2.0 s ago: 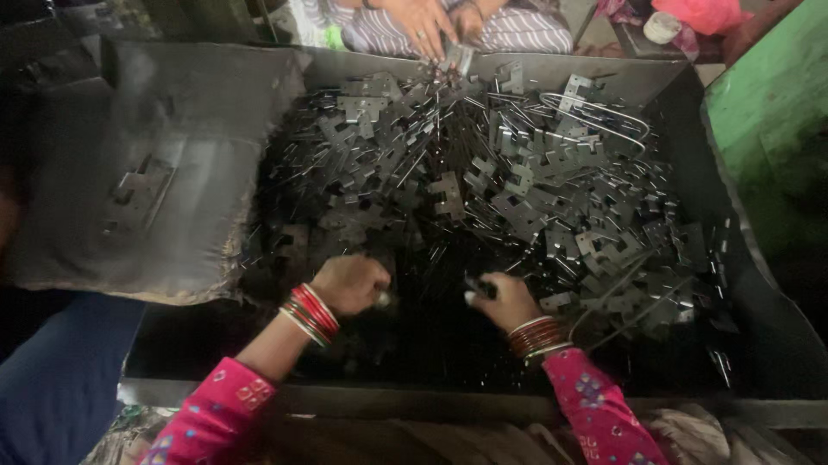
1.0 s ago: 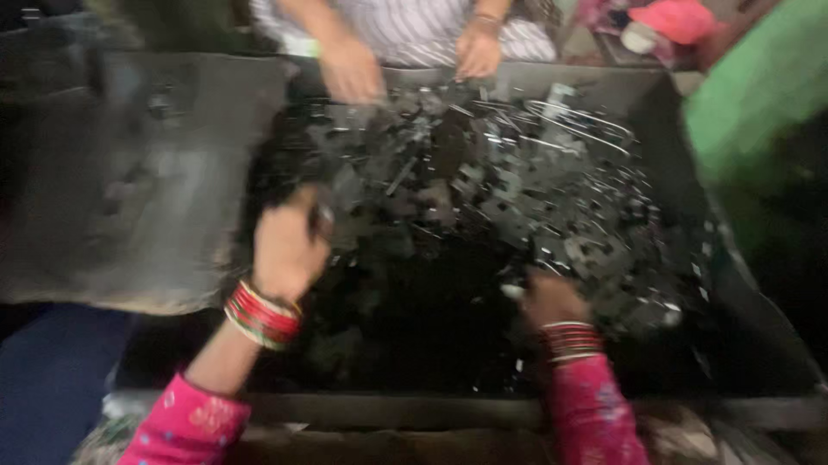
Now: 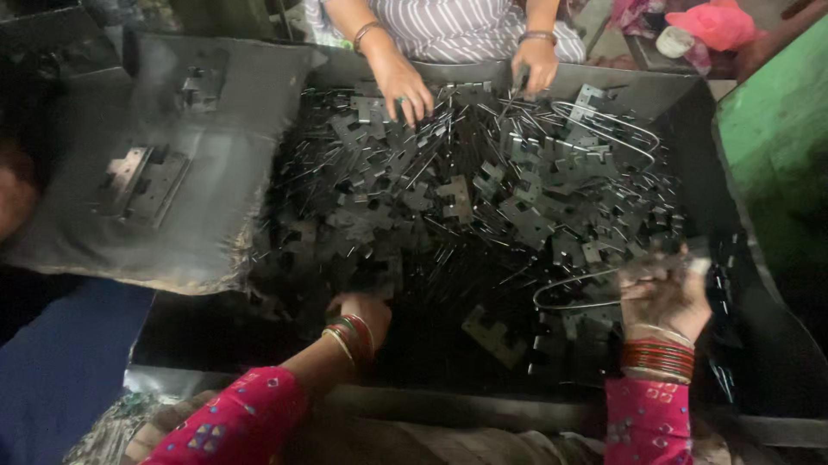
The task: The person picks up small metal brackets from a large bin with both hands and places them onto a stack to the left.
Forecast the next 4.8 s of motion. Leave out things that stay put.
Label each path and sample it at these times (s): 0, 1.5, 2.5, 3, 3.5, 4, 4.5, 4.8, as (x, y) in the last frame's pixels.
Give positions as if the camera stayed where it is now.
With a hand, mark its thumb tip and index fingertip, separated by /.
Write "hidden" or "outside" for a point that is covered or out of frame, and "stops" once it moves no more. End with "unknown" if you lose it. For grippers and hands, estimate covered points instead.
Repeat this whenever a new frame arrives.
notched metal bracket: (662, 271) (497, 284) (204, 148) hidden hidden hidden hidden hidden
notched metal bracket: hidden hidden hidden hidden (385, 254) (386, 254) (401, 262) (444, 294)
left hand: (371, 331)/(368, 319) (413, 267)/(412, 255) (200, 177)/(192, 157) (389, 299)/(385, 294) (380, 277)/(381, 266) (381, 298)/(384, 281) (402, 251)/(405, 231) (450, 304)/(447, 278)
right hand: (701, 266)/(671, 257) (486, 290)/(482, 297) (471, 337)/(489, 309) (471, 339)/(482, 291) (488, 270)/(486, 273) (459, 294)/(461, 284) (504, 278)/(497, 270) (467, 268)/(455, 267)

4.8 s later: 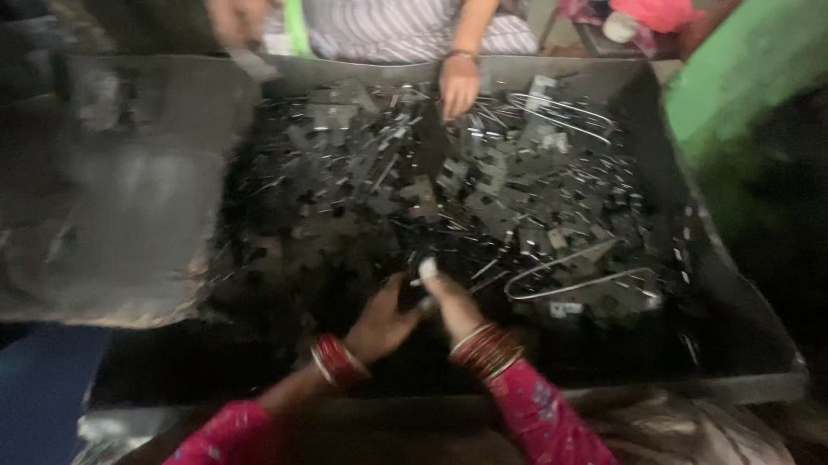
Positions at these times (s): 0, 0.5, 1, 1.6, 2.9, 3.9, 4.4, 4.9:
U-shaped metal wire: (572, 274) (572, 274) (557, 274) (537, 275) (396, 289) (298, 293) (290, 315) (316, 309)
notched metal bracket: (411, 294) (393, 254) (251, 184) hidden hidden hidden hidden hidden
left hand: (418, 304)/(413, 278) (385, 266)/(385, 245) (232, 214)/(234, 198) (298, 236)/(278, 220) (399, 267)/(407, 250) (364, 257)/(323, 212) (383, 276)/(370, 219) (369, 270)/(361, 223)
right hand: (432, 266)/(421, 266) (531, 303)/(527, 285) (504, 262)/(519, 261) (470, 305)/(495, 296) (412, 392)/(418, 359) (389, 296)/(390, 288) (415, 301)/(395, 274) (402, 297)/(385, 274)

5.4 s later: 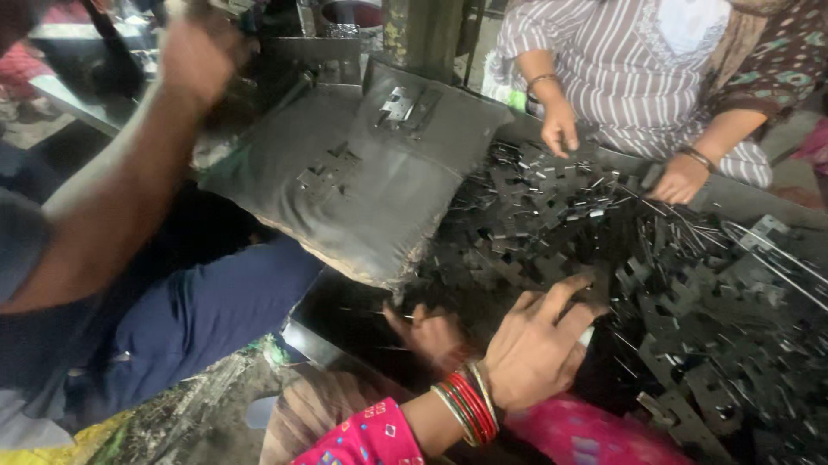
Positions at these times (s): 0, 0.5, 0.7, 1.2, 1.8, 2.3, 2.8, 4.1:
U-shaped metal wire: (471, 339) (496, 346) (566, 352) (564, 368) (562, 389) (798, 418) (801, 451) (801, 451)
notched metal bracket: hidden hidden hidden hidden hidden hidden (550, 390) (577, 336)
left hand: (577, 347)/(604, 309) (545, 311)/(563, 273) (522, 273)/(535, 239) (513, 285)/(518, 267) (523, 326)/(525, 307) (559, 414)/(553, 371) (549, 412)/(550, 395) (546, 291)/(568, 311)
right hand: (505, 345)/(498, 320) (537, 342)/(527, 320) (629, 388)/(599, 333) (520, 374)/(496, 338) outside/(614, 402) (748, 450)/outside (684, 416)/(698, 402) (656, 411)/(650, 393)

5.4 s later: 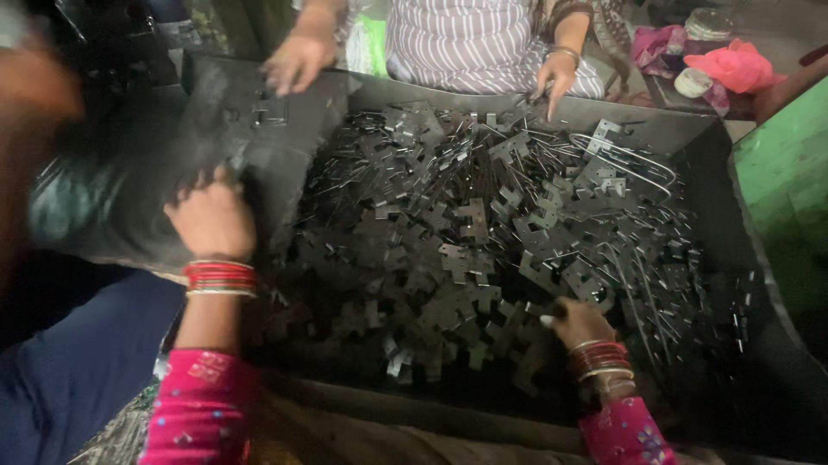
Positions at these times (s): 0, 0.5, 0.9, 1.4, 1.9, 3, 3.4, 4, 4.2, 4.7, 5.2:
notched metal bracket: (233, 174) (255, 187) (255, 187) (255, 187) (255, 187) (255, 187) hidden hidden hidden hidden hidden
notched metal bracket: hidden (702, 268) (647, 282) (658, 286) (504, 320) (224, 189) (224, 189) hidden hidden hidden hidden
notched metal bracket: hidden hidden hidden hidden hidden (552, 302) (658, 300) (519, 293) (587, 282) (511, 304) (332, 188)
left hand: (233, 183)/(217, 158) (514, 318)/(517, 304) (523, 311)/(522, 300) (466, 258)/(468, 232) (502, 340)/(502, 316) (390, 261)/(388, 264) (449, 305)/(450, 293) (450, 307)/(439, 298) (448, 256)/(458, 256) (481, 305)/(486, 281) (337, 214)/(339, 193)
right hand: (545, 320)/(562, 308) (708, 296)/(709, 277) (628, 286)/(620, 273) (614, 288)/(618, 282) (517, 300)/(499, 295) (580, 304)/(580, 287) (705, 277)/(650, 266) (515, 314)/(527, 297) (572, 295)/(581, 287) (532, 286)/(514, 289) (524, 289)/(543, 279)

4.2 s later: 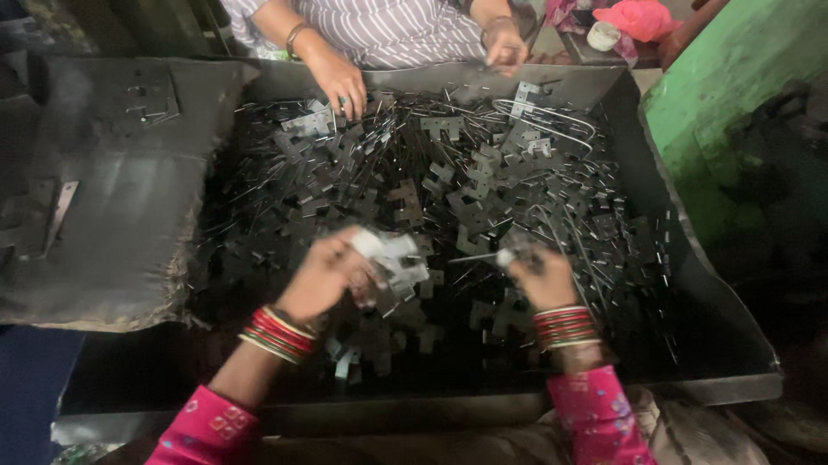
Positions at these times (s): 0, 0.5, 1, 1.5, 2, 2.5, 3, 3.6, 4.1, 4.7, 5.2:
notched metal bracket: (521, 249) (449, 286) (234, 196) (92, 219) hidden hidden hidden hidden hidden hidden hidden
notched metal bracket: hidden hidden hidden hidden (572, 247) (488, 253) (529, 246) (425, 292) (99, 179) hidden hidden
left hand: (371, 249)/(384, 247) (418, 292)/(421, 267) (248, 224)/(245, 201) (286, 229)/(279, 214) (387, 298)/(384, 288) (398, 298)/(380, 286) (389, 269)/(386, 262) (435, 306)/(426, 280) (107, 193)/(93, 171) (411, 322)/(411, 304) (404, 315)/(400, 304)
right hand: (509, 265)/(518, 255) (468, 263)/(453, 269) (465, 266)/(483, 254) (518, 241)/(486, 252) (569, 238)/(556, 226) (486, 279)/(489, 261) (506, 263)/(507, 253) (447, 277)/(432, 275) (518, 331)/(520, 319) (524, 314)/(529, 299) (709, 259)/(642, 244)

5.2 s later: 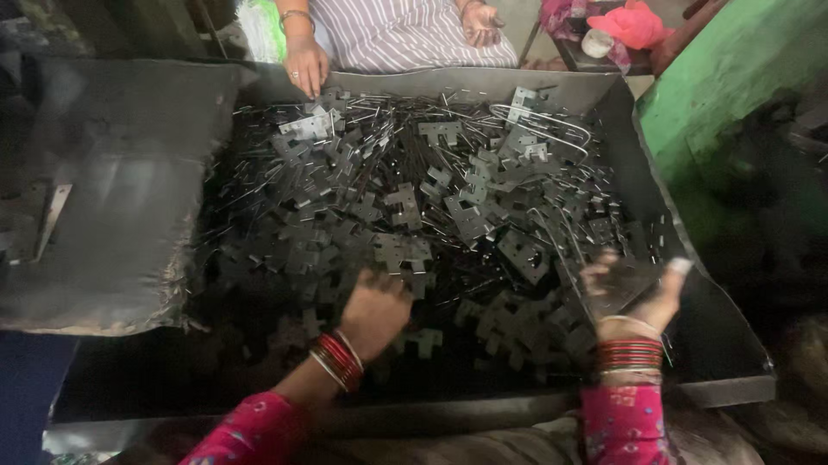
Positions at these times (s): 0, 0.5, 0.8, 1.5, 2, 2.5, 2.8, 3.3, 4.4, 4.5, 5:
notched metal bracket: (391, 278) (370, 257) (401, 281) (411, 304) (111, 176) (98, 211) (98, 211) hidden hidden hidden hidden
notched metal bracket: hidden hidden hidden hidden (520, 244) (548, 245) (575, 228) (467, 250) (406, 266) (362, 229) hidden
left hand: (394, 319)/(391, 308) (359, 243)/(363, 239) (388, 283)/(390, 273) (420, 323)/(401, 292) (108, 201)/(93, 178) (393, 305)/(390, 301) (386, 299)/(365, 277) (390, 277)/(363, 268) (399, 282)/(395, 264) (348, 253)/(348, 232) (184, 181)/(132, 143)
right hand: (693, 263)/(629, 247) (446, 278)/(461, 272) (462, 265)/(463, 259) (428, 275)/(414, 272) (505, 265)/(525, 246) (568, 227)/(548, 212) (562, 223)/(552, 227) (474, 262)/(468, 255) (423, 285)/(414, 269) (433, 298)/(446, 278) (466, 315)/(486, 297)

